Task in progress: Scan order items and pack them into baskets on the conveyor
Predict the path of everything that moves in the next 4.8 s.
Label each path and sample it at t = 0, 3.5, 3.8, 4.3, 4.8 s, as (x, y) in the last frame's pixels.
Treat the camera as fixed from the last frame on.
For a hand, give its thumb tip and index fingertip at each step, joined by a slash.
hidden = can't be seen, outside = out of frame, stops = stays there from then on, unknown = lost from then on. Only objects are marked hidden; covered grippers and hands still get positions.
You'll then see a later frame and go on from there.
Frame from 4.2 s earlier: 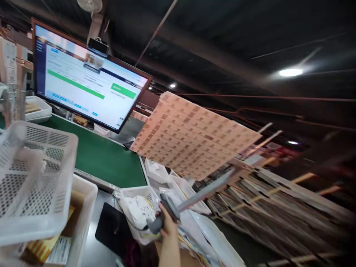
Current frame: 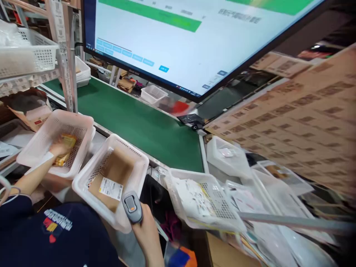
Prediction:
gray barcode scanner: (132, 207) hidden hidden (130, 192) (131, 204)
brown cardboard piece: hidden (108, 152) (120, 167) stops
small packet with white label: hidden hidden hidden (108, 141) (114, 189)

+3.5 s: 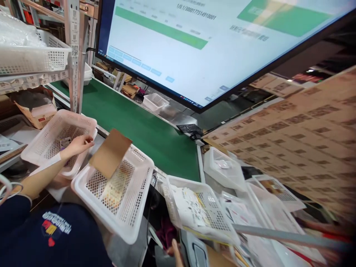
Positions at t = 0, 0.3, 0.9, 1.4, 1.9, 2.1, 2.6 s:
gray barcode scanner: hidden hidden (131, 194) (130, 206) (122, 202) (125, 201) (123, 193)
brown cardboard piece: (111, 153) (122, 169) stops
small packet with white label: hidden hidden (111, 143) (113, 190) (113, 190) (113, 190) hidden
small purple box: hidden (68, 157) (68, 157) (68, 157) (71, 146) (86, 135) (120, 154)

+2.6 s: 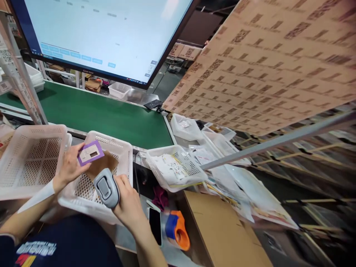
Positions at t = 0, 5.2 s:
gray barcode scanner: (107, 188) (111, 178)
left hand: (90, 161)/(84, 143) (69, 163)/(73, 164)
right hand: (115, 198)/(107, 180) (108, 183)/(104, 176)

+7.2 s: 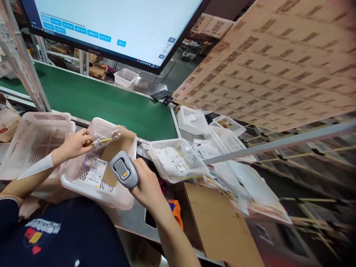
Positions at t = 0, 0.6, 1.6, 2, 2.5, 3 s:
gray barcode scanner: (124, 169) (122, 190) (121, 167) (134, 157) (138, 155) (140, 155)
gold item in clear wrapper: (101, 141) (108, 147) (119, 137) (123, 130) (119, 128) (104, 113)
left hand: (92, 145)/(92, 144) (95, 144)/(95, 146) (105, 159)/(118, 138) (128, 151)/(134, 148) (127, 146)/(125, 148) (111, 124)/(109, 117)
right hand: (129, 179)/(123, 167) (136, 200)/(127, 181) (115, 172)/(113, 159) (118, 166)/(123, 150) (120, 166)/(124, 163) (122, 164)/(125, 146)

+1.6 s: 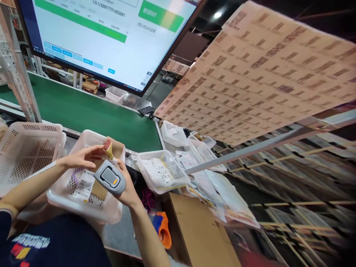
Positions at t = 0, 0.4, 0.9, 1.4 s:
gray barcode scanner: (110, 177) (122, 168) (126, 166) (128, 166)
gold item in clear wrapper: (109, 149) (113, 143) (110, 141) (97, 128)
left hand: (96, 170)/(108, 150) (117, 162)/(123, 159) (116, 158)/(114, 159) (103, 137)/(101, 130)
right hand: (105, 183)/(103, 170) (108, 177)/(112, 161) (110, 176)/(113, 174) (111, 174)/(115, 158)

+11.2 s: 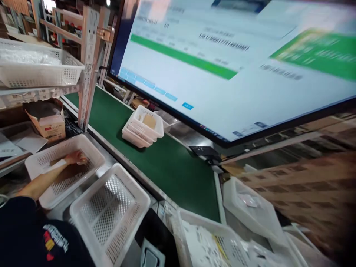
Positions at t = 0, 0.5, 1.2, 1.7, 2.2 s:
gray barcode scanner: hidden hidden (106, 216) (109, 213) (104, 234)
small clear labelled packet: hidden (84, 159) (99, 153) (111, 185) (93, 213)
small tan box: hidden (68, 173) (68, 173) (68, 173) (72, 149)

